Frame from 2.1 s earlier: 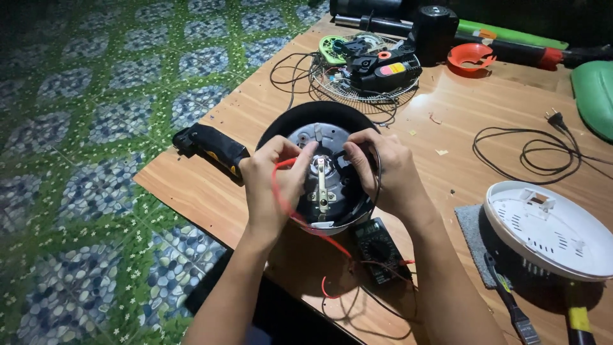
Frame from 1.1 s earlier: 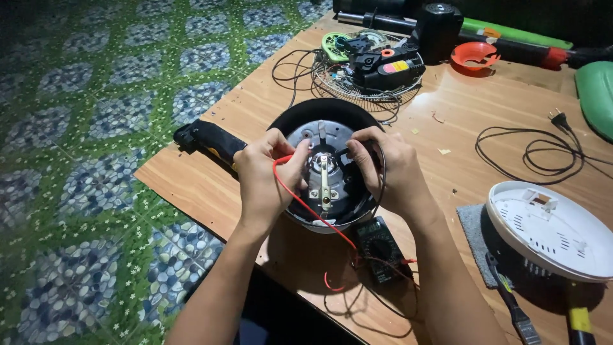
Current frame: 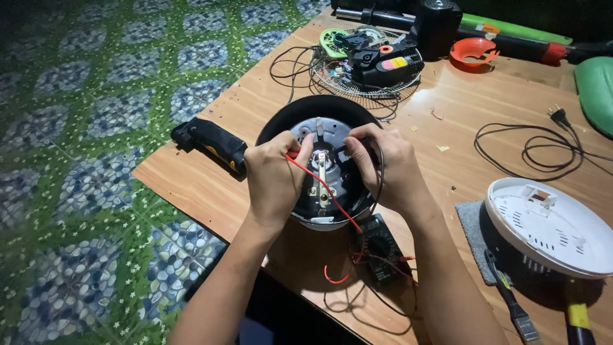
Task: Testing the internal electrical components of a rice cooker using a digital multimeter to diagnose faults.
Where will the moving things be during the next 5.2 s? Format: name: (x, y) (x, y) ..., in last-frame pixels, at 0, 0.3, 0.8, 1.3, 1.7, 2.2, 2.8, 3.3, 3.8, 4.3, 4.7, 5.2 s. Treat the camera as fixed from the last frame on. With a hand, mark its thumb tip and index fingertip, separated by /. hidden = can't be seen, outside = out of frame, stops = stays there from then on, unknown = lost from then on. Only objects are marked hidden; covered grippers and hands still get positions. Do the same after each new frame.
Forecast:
red multimeter probe: (293, 155) (294, 156) (293, 157) (293, 156) (292, 157) (292, 156) (291, 157) (291, 157) (289, 157) (290, 157) (289, 169) (292, 172)
left hand: (305, 135)/(302, 156) (307, 135)/(302, 156) (306, 135)/(301, 158) (305, 133)/(302, 159) (303, 134)/(303, 159) (303, 134)/(302, 160) (301, 133)/(301, 158) (303, 134)/(303, 156) (303, 134)/(300, 157) (306, 134)/(302, 160) (307, 142)/(305, 171) (308, 148)/(306, 176)

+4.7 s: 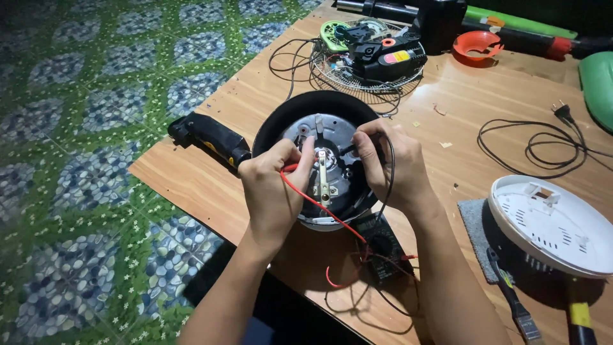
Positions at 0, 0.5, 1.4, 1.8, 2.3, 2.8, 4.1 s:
red multimeter probe: (290, 168) (293, 170) (293, 172) (294, 173) (291, 174) (289, 189) (280, 202)
left hand: (309, 140)/(307, 170) (310, 146)/(307, 175) (311, 149)/(310, 174) (311, 149)/(310, 175) (310, 149)/(309, 174) (309, 160)/(305, 190) (301, 175)/(302, 202)

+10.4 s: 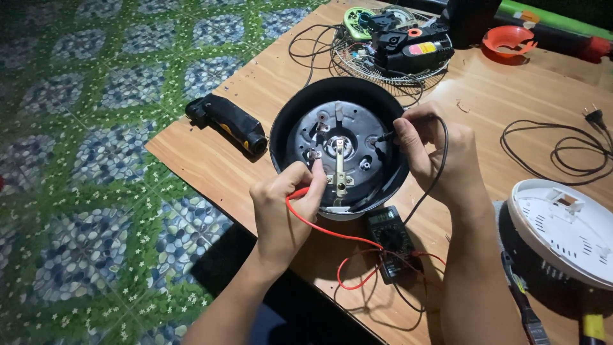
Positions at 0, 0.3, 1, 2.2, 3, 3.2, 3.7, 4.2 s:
left hand: (318, 166)/(321, 190) (319, 166)/(321, 191) (320, 164)/(319, 192) (317, 158)/(316, 185) (317, 158)/(316, 186) (317, 158)/(317, 185) (318, 158)/(317, 185) (321, 160)/(304, 193)

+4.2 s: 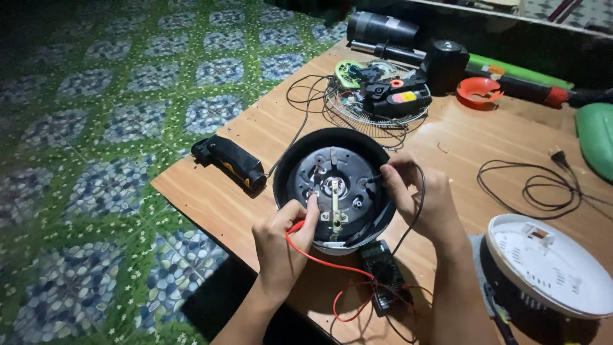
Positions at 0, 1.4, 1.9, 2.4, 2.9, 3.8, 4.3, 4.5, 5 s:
red multimeter probe: (298, 225) (296, 221) (294, 218) (287, 217) (275, 207) (277, 206) (280, 211) (284, 211) (299, 215)
left hand: (317, 198)/(303, 228) (313, 196)/(300, 227) (310, 193)/(296, 226) (302, 190)/(294, 225) (285, 183)/(290, 207) (289, 181)/(292, 204) (291, 185)/(295, 210) (295, 184)/(298, 214) (311, 184)/(311, 211)

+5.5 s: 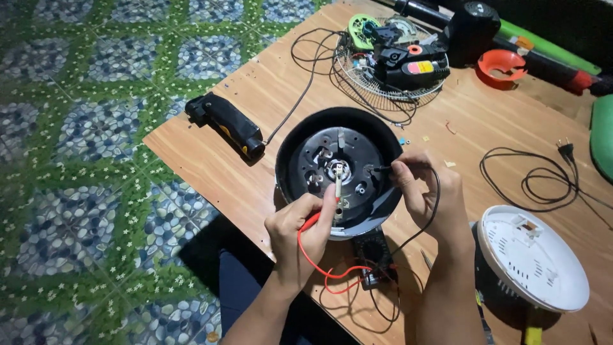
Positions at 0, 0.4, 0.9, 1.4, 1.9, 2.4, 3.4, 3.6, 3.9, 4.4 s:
red multimeter probe: (315, 218) (307, 228) (304, 230) (294, 227) (305, 222) (304, 222) (305, 220) (304, 227) (303, 220) (304, 219)
left hand: (333, 190)/(329, 216) (318, 194)/(318, 222) (315, 197)/(310, 233) (303, 197)/(299, 232) (321, 194)/(307, 229) (319, 193)/(306, 226) (316, 193)/(305, 228) (314, 197)/(312, 221) (313, 192)/(312, 222) (313, 194)/(307, 224)

